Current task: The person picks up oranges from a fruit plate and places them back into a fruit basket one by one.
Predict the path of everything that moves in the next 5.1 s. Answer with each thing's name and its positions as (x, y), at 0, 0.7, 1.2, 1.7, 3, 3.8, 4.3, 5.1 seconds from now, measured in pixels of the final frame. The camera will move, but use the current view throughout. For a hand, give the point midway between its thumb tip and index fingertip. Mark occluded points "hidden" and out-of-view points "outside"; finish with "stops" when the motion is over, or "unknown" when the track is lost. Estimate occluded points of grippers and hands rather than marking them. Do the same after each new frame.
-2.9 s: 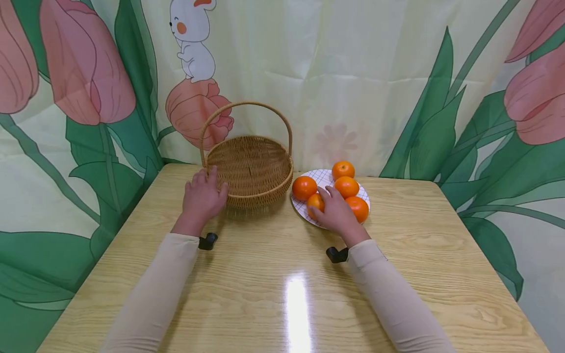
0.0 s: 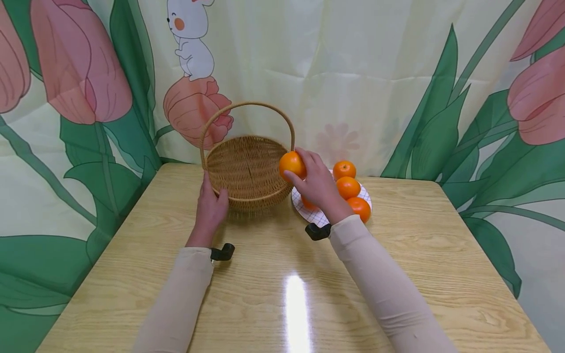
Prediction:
orange: (292, 166) (270, 168) (259, 175) (256, 181) (242, 184) stops
right hand: (293, 160) (273, 163) (262, 173) (257, 181) (259, 182) (278, 174) (299, 177) (308, 193)

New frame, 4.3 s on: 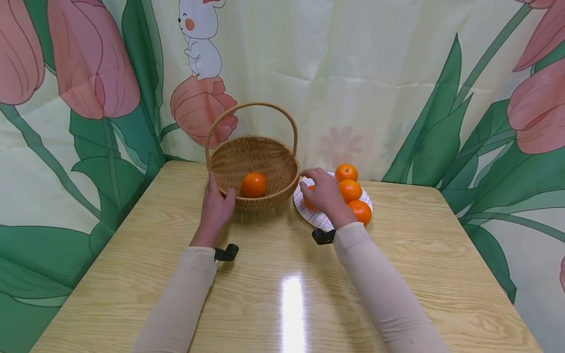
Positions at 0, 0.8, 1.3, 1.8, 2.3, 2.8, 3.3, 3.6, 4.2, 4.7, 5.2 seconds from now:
orange: (312, 198) (312, 195) (313, 196) (313, 194) (314, 190) (313, 182) (305, 169) (296, 164) (280, 166) (271, 171) (266, 178)
right hand: (303, 178) (311, 195) (312, 196) (313, 193) (313, 188) (313, 180) (308, 169) (298, 166) (281, 168) (273, 172) (267, 179)

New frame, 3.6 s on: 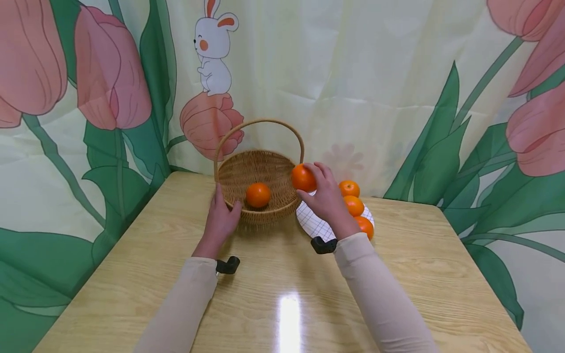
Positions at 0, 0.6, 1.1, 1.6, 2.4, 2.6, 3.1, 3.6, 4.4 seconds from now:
orange: (305, 177) (289, 179) (279, 184) (273, 190) (269, 198) (267, 199) (262, 201) stops
right hand: (303, 179) (286, 180) (278, 185) (272, 191) (268, 197) (270, 200) (273, 194) (282, 189) (311, 193)

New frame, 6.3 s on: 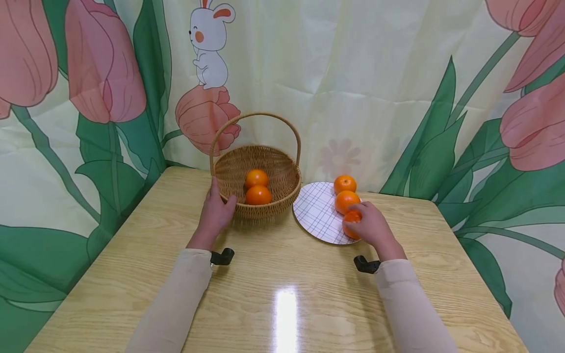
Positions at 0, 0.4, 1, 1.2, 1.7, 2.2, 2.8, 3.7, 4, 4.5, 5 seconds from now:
orange: (353, 225) (353, 224) (351, 225) (348, 225) (339, 221) (332, 213) (326, 208) (315, 190) (311, 187) (304, 178) (295, 172)
right hand: (350, 218) (352, 222) (350, 224) (347, 224) (337, 220) (330, 213) (324, 209) (314, 192) (310, 188) (303, 180) (294, 173)

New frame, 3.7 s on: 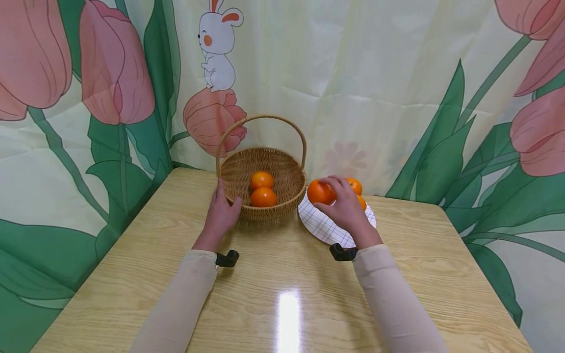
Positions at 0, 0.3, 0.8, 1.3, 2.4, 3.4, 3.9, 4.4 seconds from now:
orange: (320, 192) (316, 189) (310, 181) (301, 175) (287, 178) (282, 186) (275, 196) (275, 196)
right hand: (320, 194) (315, 191) (308, 182) (299, 175) (284, 178) (281, 188) (283, 188) (290, 185)

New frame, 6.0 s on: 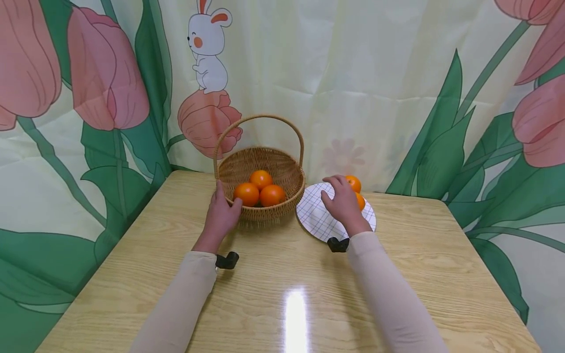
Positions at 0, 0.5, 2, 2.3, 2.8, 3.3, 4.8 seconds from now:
orange: (356, 202) hidden (346, 203) (341, 201) (335, 199) (330, 195) (309, 182)
right hand: (326, 186) (338, 192) (346, 203) (342, 201) (334, 198) (329, 195) (308, 182)

